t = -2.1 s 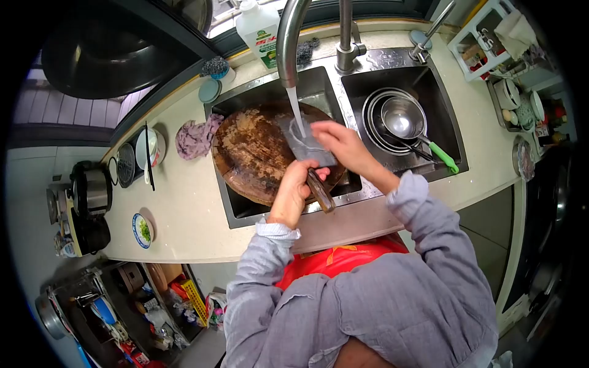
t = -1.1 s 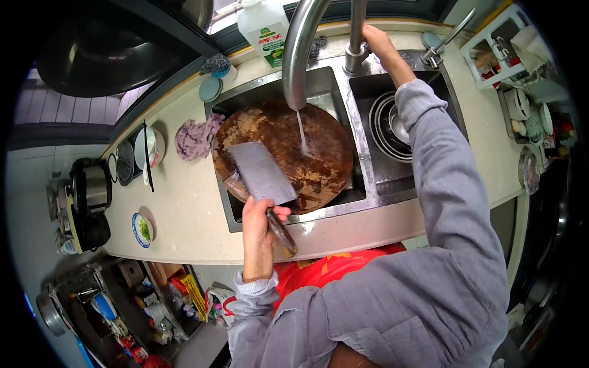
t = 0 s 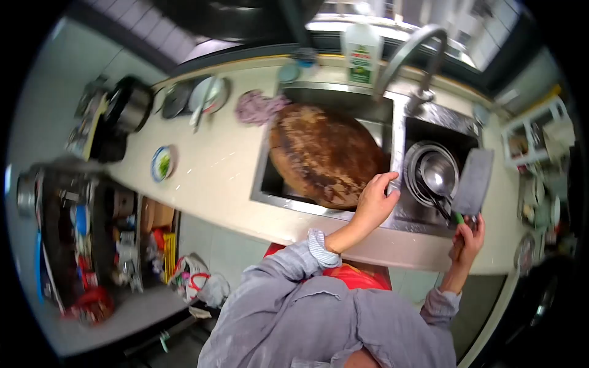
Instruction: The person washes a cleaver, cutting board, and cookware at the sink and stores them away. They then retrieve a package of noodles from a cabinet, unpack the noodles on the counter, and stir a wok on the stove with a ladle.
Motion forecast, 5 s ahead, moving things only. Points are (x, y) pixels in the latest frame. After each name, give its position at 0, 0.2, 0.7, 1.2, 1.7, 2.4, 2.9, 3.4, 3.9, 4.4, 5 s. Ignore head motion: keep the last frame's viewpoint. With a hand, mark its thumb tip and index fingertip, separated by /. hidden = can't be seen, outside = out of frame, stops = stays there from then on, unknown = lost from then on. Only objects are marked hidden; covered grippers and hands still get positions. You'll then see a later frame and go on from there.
steel cleaver with dark handle: (472, 189) (436, 176) (216, 210) (118, 244) (76, 218) (49, 216) hidden hidden hidden hidden hidden
purple dishcloth: (260, 107) (260, 107) (260, 107) (260, 107) (260, 107) (260, 107) (260, 107) (260, 107) (260, 107) (260, 107) (260, 123)
left hand: (397, 192)/(396, 175) (366, 187)/(359, 175) (223, 221)/(226, 208) (124, 244)/(124, 242) (126, 243)/(124, 242) (76, 224)/(73, 223) (68, 213)/(65, 211) (109, 204)/(110, 200) (152, 217)/(155, 208) (217, 163)/(218, 148) (238, 159)/(238, 144)
right hand: (464, 224)/(475, 211) (436, 223)/(446, 202) (260, 252)/(250, 227) (119, 243)/(120, 235) (81, 217)/(78, 212) (49, 215)/(47, 213) (50, 210)/(50, 207) (78, 205)/(79, 203) (161, 234)/(166, 231) (199, 237)/(203, 233) (244, 148)/(243, 134)

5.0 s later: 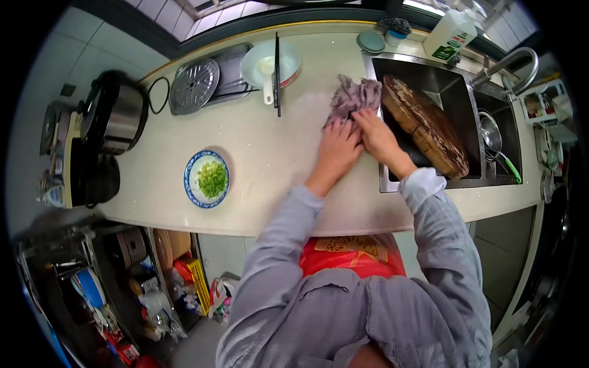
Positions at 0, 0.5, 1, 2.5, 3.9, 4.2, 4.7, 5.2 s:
round wooden cutting board: (425, 127) (425, 127) (425, 127) (357, 250) (64, 261) (56, 257) hidden hidden
purple dishcloth: (353, 99) (262, 179) (336, 85) hidden hidden hidden (336, 78) (336, 78)
left hand: (363, 146)/(359, 127) (295, 221)/(283, 206) (353, 102)/(347, 88) (282, 298)/(274, 257) (92, 272)/(86, 261) (80, 265)/(76, 253) (74, 271)/(69, 259) (73, 265)/(67, 253)
right hand: (361, 131)/(356, 113) (296, 210)/(284, 193) (378, 147)/(379, 127) (477, 253)/(469, 219) (56, 294)/(43, 285) (42, 286)/(37, 275) (47, 273)/(38, 265) (102, 252)/(98, 246)

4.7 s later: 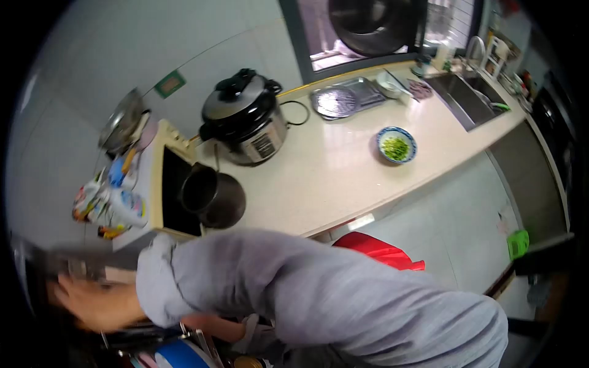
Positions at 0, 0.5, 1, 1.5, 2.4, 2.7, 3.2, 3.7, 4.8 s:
left hand: (157, 336)/(148, 310) (177, 311)/(168, 281) (434, 151)/(441, 150) (496, 122)/(499, 123) (541, 127)/(542, 128) (545, 121)/(546, 122) (550, 117)/(552, 123) (548, 118)/(550, 124) (563, 174)/(563, 177)
right hand: (90, 318)/(64, 291) (300, 242)/(287, 236) (497, 202)/(495, 197) (525, 183)/(524, 182) (557, 154)/(557, 153) (559, 132)/(559, 131) (554, 108)/(555, 105) unknown

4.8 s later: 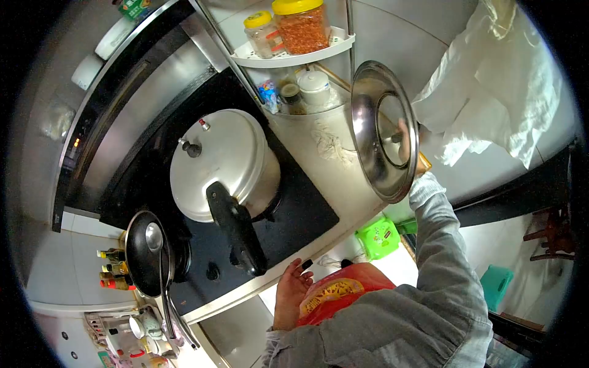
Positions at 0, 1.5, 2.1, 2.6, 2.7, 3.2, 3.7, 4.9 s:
steel and glass wok lid: (385, 132) (379, 112) stops
left hand: (293, 265)/(300, 260) (300, 262)/(306, 257) (260, 302)/(263, 295) outside/(246, 364) outside outside outside outside
right hand: (400, 126)/(396, 129) (383, 196)/(384, 190) (298, 280)/(297, 280) (261, 364)/(258, 361) outside outside outside outside

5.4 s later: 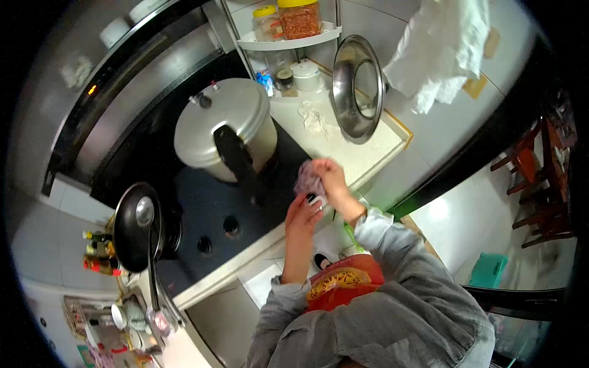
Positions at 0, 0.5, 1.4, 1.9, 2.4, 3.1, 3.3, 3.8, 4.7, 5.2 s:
purple dishcloth: (309, 179) (315, 81) (322, 83) (324, 82) (323, 80) (325, 82) (323, 82) (298, 83) (268, 294) outside
left hand: (307, 204)/(305, 194) (315, 149)/(312, 144) (310, 163)/(310, 162) (310, 163)/(309, 162) (308, 162)/(307, 162) (310, 167)/(310, 166) (310, 168)/(310, 166) (314, 191)/(312, 185) (253, 302)/(262, 286) outside
right hand: (314, 167)/(311, 164) (315, 81)/(316, 79) (314, 87)/(315, 88) (315, 86)/(317, 86) (315, 82)/(319, 80) (312, 87)/(322, 81) (312, 88)/(320, 83) (298, 86)/(301, 82) (268, 279)/(256, 284) outside

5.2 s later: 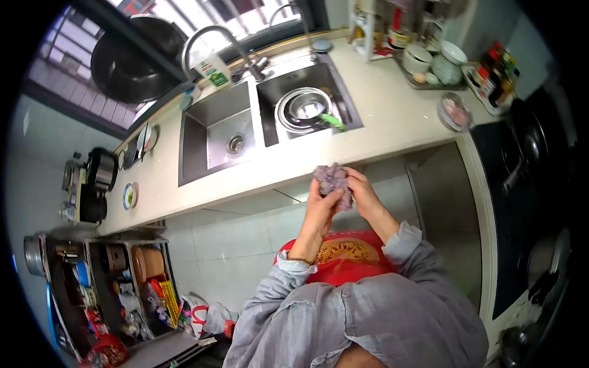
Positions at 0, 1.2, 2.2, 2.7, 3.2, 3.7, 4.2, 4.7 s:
purple dishcloth: (333, 183) (231, 113) (216, 113) (226, 124) (226, 118) (224, 124) (222, 129) (221, 135)
left hand: (341, 190)/(330, 170) (227, 110)/(226, 111) (203, 108)/(204, 99) (223, 124)/(229, 121) (224, 114)/(220, 119) (246, 130)/(246, 126) (248, 133)/(247, 138) (211, 132)/(218, 131)
right hand: (344, 178)/(334, 169) (258, 53)/(264, 56) (220, 125)/(221, 123) (217, 120)/(220, 120) (223, 112)/(222, 110) (229, 125)/(228, 126) (231, 122)/(238, 127) (219, 123)/(222, 126)

